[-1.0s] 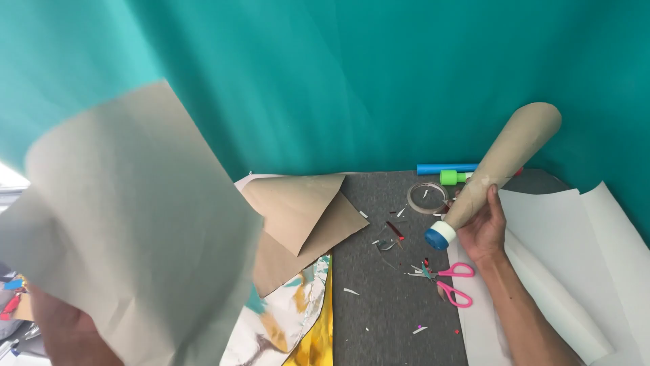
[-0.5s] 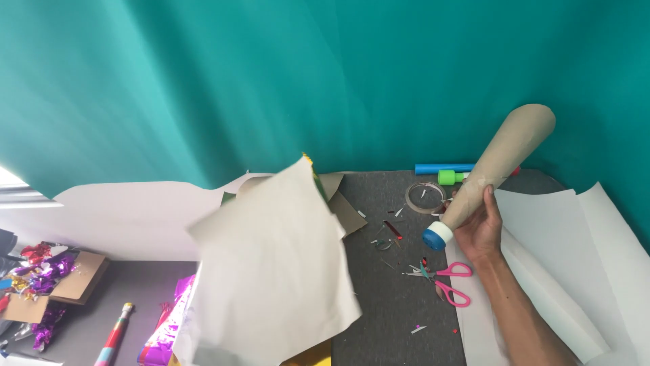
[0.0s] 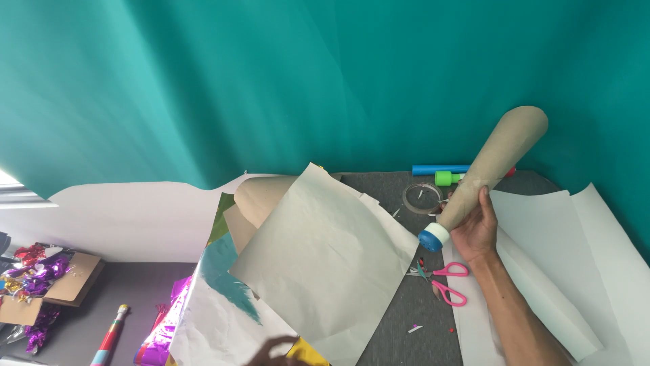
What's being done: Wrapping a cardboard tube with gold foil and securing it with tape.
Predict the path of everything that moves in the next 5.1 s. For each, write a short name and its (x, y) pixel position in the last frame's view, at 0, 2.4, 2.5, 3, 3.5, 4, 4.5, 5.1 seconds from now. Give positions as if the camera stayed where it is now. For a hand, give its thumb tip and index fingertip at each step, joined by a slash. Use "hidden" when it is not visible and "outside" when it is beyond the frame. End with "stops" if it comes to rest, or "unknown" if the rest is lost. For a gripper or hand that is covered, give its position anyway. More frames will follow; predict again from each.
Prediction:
cardboard cone tube with blue and white mouthpiece: (487, 173) (344, 301) (339, 313) (301, 324) (291, 314) (265, 282) (421, 263) (424, 262)
gold foil sheet with pale backing: hidden (323, 265) (324, 268) (322, 265) (322, 261) (308, 247) (361, 153) (363, 144)
right hand: (485, 190)/(467, 180) (389, 310)/(367, 283) (382, 307)/(370, 286) (392, 267)/(379, 275) (397, 319)/(385, 294) (365, 287)/(356, 264) (418, 221)/(400, 208) (419, 213)/(404, 210)

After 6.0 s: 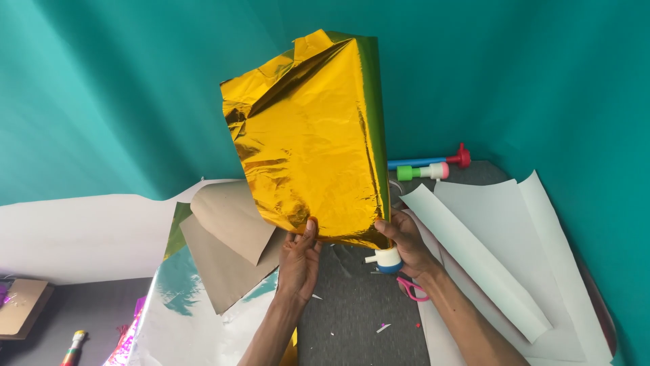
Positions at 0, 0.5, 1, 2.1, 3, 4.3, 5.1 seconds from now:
cardboard cone tube with blue and white mouthpiece: (387, 258) (387, 259) (384, 266) (374, 265) hidden hidden (388, 278)
gold foil sheet with pale backing: (313, 142) (307, 144) (300, 148) (306, 182) (311, 205) (320, 182) (345, 158)
left hand: (311, 222)/(303, 209) (308, 231)/(302, 219) (311, 233)/(303, 226) (200, 224)/(166, 175) (291, 171)/(290, 159) (282, 146)/(271, 151) (303, 222)/(296, 196)
right hand: (370, 221)/(361, 210) (383, 219)/(362, 205) (383, 229)/(356, 215) (346, 239)/(348, 224) (347, 249)/(355, 230) (353, 236)/(361, 221) (366, 232)/(357, 210)

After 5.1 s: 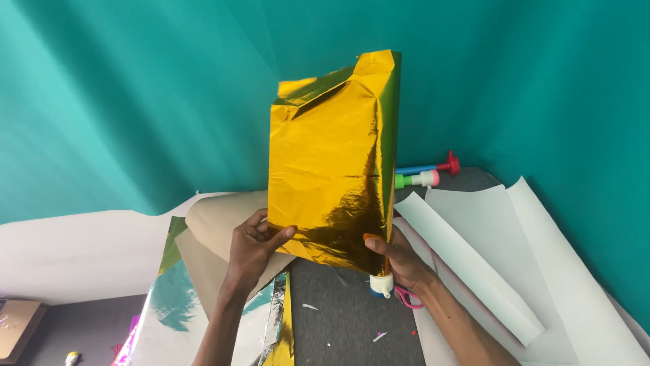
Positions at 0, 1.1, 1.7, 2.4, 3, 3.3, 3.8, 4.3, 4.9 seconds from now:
cardboard cone tube with blue and white mouthpiece: (381, 284) (375, 278) (371, 274) (358, 271) (398, 187) (399, 187) (398, 180) (359, 182) (356, 205)
gold foil sheet with pale backing: (335, 168) (361, 158) (383, 152) (390, 168) (403, 172) (405, 172) (424, 166) (367, 161) (339, 179)
left hand: (296, 231)/(289, 206) (377, 295)/(373, 268) (378, 281)/(374, 253) (368, 278)/(358, 258) (382, 287)/(356, 261) (379, 283)/(358, 259) (349, 281)/(305, 241) (389, 218)/(343, 161) (321, 150)/(275, 104)
right hand: (357, 239)/(349, 218) (383, 230)/(368, 205) (368, 241)/(362, 207) (358, 241)/(355, 221) (360, 237)/(358, 217) (360, 238)/(357, 219) (356, 242)/(356, 225) (341, 251)/(348, 246) (341, 263)/(356, 265)

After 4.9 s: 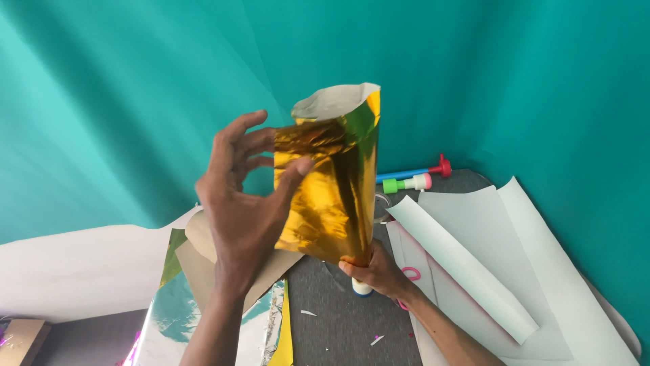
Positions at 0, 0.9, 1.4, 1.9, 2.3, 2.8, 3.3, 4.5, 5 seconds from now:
cardboard cone tube with blue and white mouthpiece: (350, 208) (345, 214) (340, 223) (340, 226) (350, 220) (346, 225) (325, 240) (298, 241) (305, 245)
gold foil sheet with pale backing: (330, 183) (327, 198) (329, 203) (323, 205) (341, 199) (341, 207) (317, 229) (291, 232) (301, 236)
roll of clear tape: (381, 208) (381, 208) (381, 208) (381, 208) (381, 208) (381, 208) (381, 208) (365, 212) (345, 233)
left hand: (307, 156)/(263, 115) (316, 170)/(287, 157) (313, 181)/(282, 152) (330, 190)/(283, 158) (348, 240)/(343, 188) (352, 237)/(327, 196) (326, 259)/(342, 246) (287, 244)/(309, 228) (299, 260)/(320, 237)
right hand: (338, 266)/(353, 267) (333, 274)/(331, 253) (343, 294)/(325, 262) (336, 275)/(327, 248) (354, 272)/(334, 241) (347, 260)/(333, 241) (341, 269)/(317, 278) (373, 222)/(373, 220) (364, 238)/(371, 245)

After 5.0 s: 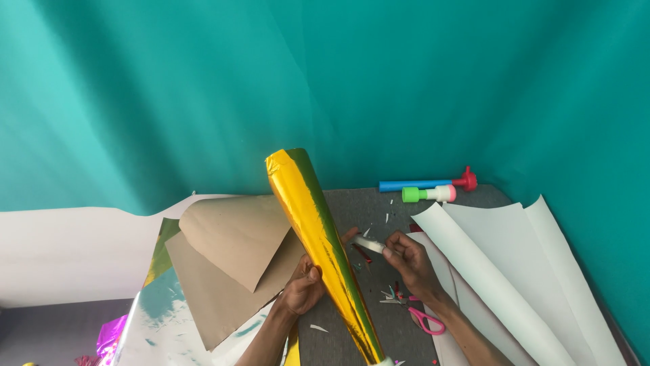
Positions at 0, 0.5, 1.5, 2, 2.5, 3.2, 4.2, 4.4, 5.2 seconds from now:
cardboard cone tube with blue and white mouthpiece: (325, 254) (340, 258) (315, 247) (312, 250) (306, 249) (307, 247) (306, 245) (308, 245) (324, 249)
gold foil sheet with pale backing: (321, 244) (336, 247) (308, 236) (305, 239) (299, 239) (302, 237) (301, 235) (303, 234) (321, 239)
roll of clear tape: (370, 245) (377, 250) (370, 249) (374, 276) (367, 278) (368, 284) (370, 286) (370, 287) (376, 305)
pink-handled scissors: (414, 310) (414, 310) (414, 310) (414, 310) (413, 306) (414, 305) (415, 275) (409, 273) (404, 292)
left hand: (318, 272)/(340, 246) (337, 294)/(357, 269) (310, 261)/(340, 237) (301, 259)/(333, 236) (293, 259)/(329, 233) (298, 256)/(328, 232) (300, 257)/(330, 235) (299, 258)/(330, 235) (315, 275)/(343, 250)
right hand: (384, 250)/(390, 259) (375, 252)/(392, 265) (386, 251)/(372, 239) (392, 241)/(370, 235) (426, 311)/(398, 294) (434, 324)/(412, 300) (428, 296)/(409, 268) (420, 290)/(397, 267) (408, 310)/(385, 293)

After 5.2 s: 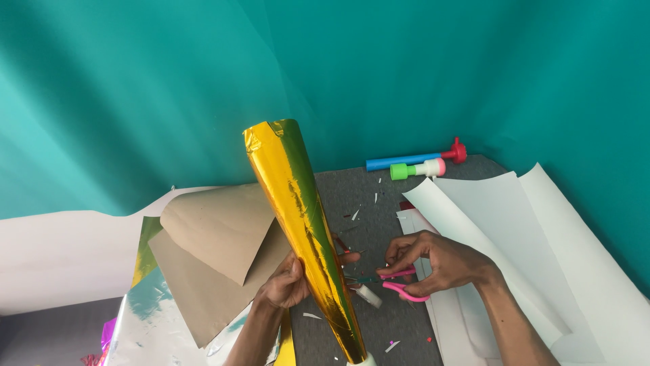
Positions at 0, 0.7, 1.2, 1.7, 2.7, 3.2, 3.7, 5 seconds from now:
cardboard cone tube with blue and white mouthpiece: (309, 239) (306, 238) (302, 238) (302, 238) (290, 230) (283, 224) (305, 235) (336, 239)
gold foil sheet with pale backing: (305, 229) (302, 228) (298, 228) (297, 227) (283, 220) (276, 215) (299, 225) (333, 227)
roll of clear tape: (366, 294) (366, 295) (368, 299) (363, 297) (354, 263) (366, 246) (366, 250) hidden
pink-handled scissors: (391, 282) (394, 281) (394, 277) (392, 253) (412, 258) stops
left hand: (300, 267)/(329, 238) (297, 265)/(328, 238) (291, 267)/(329, 242) (293, 263)/(328, 234) (285, 251)/(316, 221) (284, 247)/(311, 219) (301, 253)/(328, 237) (333, 256)/(344, 241)
right hand: (400, 294)/(376, 278) (401, 291)/(379, 277) (398, 282)/(380, 275) (396, 261)/(381, 249) (347, 263)/(345, 267) (356, 261)/(363, 265) (367, 239)/(360, 226) (351, 266)/(346, 232)

